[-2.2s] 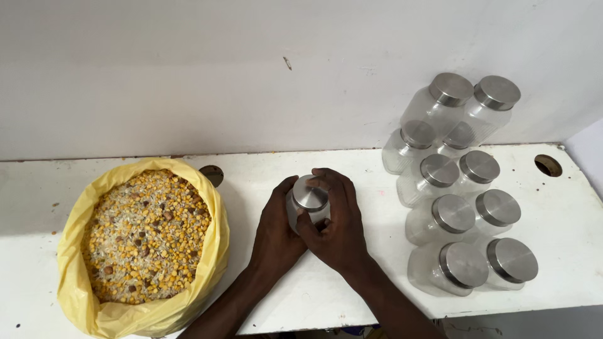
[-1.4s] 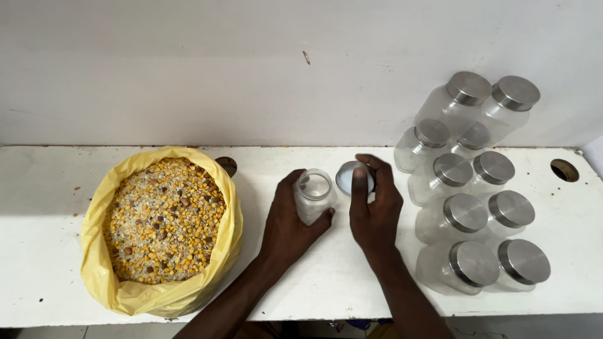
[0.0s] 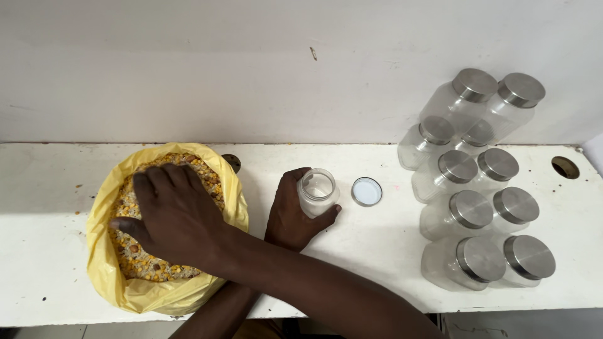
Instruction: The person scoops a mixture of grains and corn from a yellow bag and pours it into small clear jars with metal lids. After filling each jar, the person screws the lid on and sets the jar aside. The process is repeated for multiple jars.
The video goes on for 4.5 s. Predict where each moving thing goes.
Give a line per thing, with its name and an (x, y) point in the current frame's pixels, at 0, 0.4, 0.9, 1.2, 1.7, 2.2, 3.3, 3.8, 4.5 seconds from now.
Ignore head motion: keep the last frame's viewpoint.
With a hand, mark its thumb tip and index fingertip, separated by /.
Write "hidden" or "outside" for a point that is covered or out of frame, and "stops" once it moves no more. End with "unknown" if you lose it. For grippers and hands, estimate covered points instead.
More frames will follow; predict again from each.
handful of mixed grains: hidden hidden hidden hidden (155, 164) (262, 156) (358, 140) stops
right hand: (114, 226)/(140, 181) (124, 223)/(154, 191) (122, 211)/(154, 203) (131, 200)/(138, 196) (124, 158)/(146, 187) (254, 115)/(257, 135) (360, 101)/(360, 116) stops

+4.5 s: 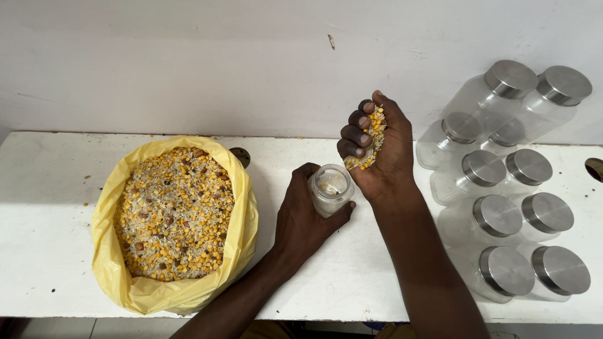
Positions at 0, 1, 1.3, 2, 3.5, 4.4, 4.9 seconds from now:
handful of mixed grains: (372, 137) (371, 138) (370, 139) (370, 140) (366, 145) (365, 148) (368, 143)
right hand: (378, 93)/(374, 111) (382, 91)/(374, 112) (381, 92)/(373, 114) (391, 87)/(374, 114) (384, 89)/(371, 122) (388, 90)/(373, 125) (390, 92)/(372, 121)

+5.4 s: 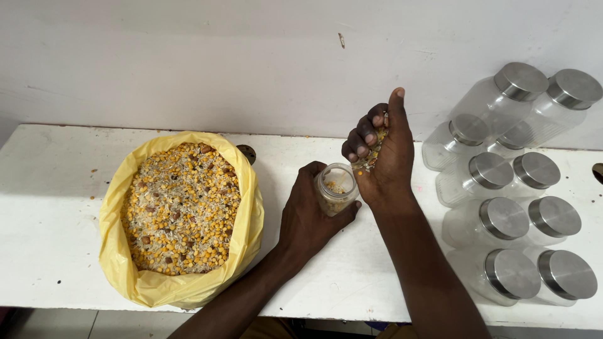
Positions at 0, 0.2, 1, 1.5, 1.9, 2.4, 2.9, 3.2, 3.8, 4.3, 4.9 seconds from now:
handful of mixed grains: (372, 149) (371, 149) (365, 155) (361, 161) (362, 159) (360, 163) hidden hidden hidden hidden hidden
right hand: (406, 93)/(380, 126) (408, 92)/(379, 124) (412, 96)/(375, 129) (400, 98)/(372, 130) (397, 98)/(369, 130) (391, 101)/(366, 132) (382, 104)/(362, 136) (378, 105)/(360, 140) (193, 119)/(194, 139) (130, 230)/(148, 193) (121, 194)/(162, 190)

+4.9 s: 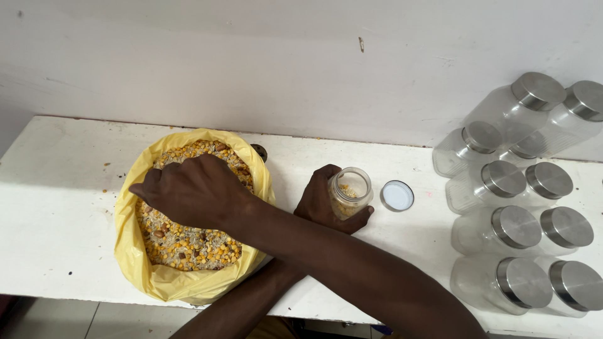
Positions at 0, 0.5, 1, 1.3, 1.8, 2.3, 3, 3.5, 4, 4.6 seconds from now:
handful of mixed grains: hidden (184, 160) (374, 116) (396, 121) (395, 127) (395, 129) stops
right hand: (139, 191)/(177, 189) (168, 113)/(177, 151) (378, 55)/(378, 88) (399, 71)/(398, 99) (403, 75)/(403, 101) (403, 78)/(404, 103) (403, 79)/(403, 103) (404, 79)/(404, 103) (405, 81)/(401, 102) (407, 84)/(399, 101)

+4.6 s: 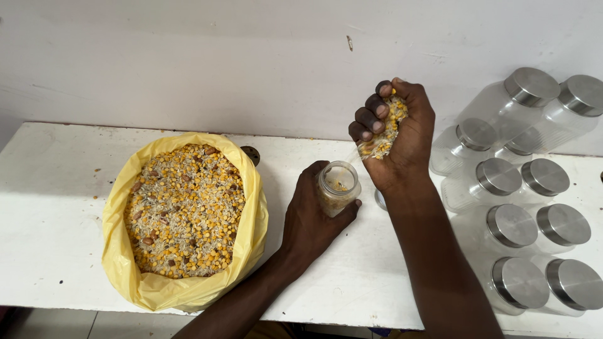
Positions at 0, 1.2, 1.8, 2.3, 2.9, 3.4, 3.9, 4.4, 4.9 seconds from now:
handful of mixed grains: (386, 129) (379, 138) (372, 147) (365, 154) (363, 155) hidden hidden hidden hidden
right hand: (398, 79)/(390, 96) (395, 79)/(387, 108) (400, 75)/(384, 119) (393, 79)/(377, 119) (380, 84)/(369, 130) (367, 93)/(357, 129) (364, 96)/(359, 128) (262, 93)/(271, 132) (146, 216)/(179, 191)

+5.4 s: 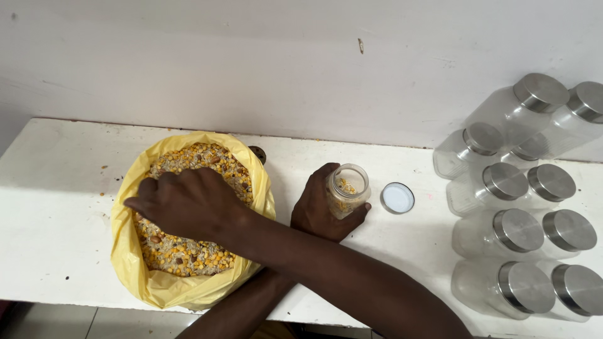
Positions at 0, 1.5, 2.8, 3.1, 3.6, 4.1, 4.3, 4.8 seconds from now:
right hand: (129, 207)/(170, 199) (397, 58)/(400, 82) (413, 54)/(407, 78) (414, 55)/(406, 78) (416, 54)/(408, 80) (417, 54)/(407, 83) (414, 53)/(405, 84) (409, 53)/(403, 81)

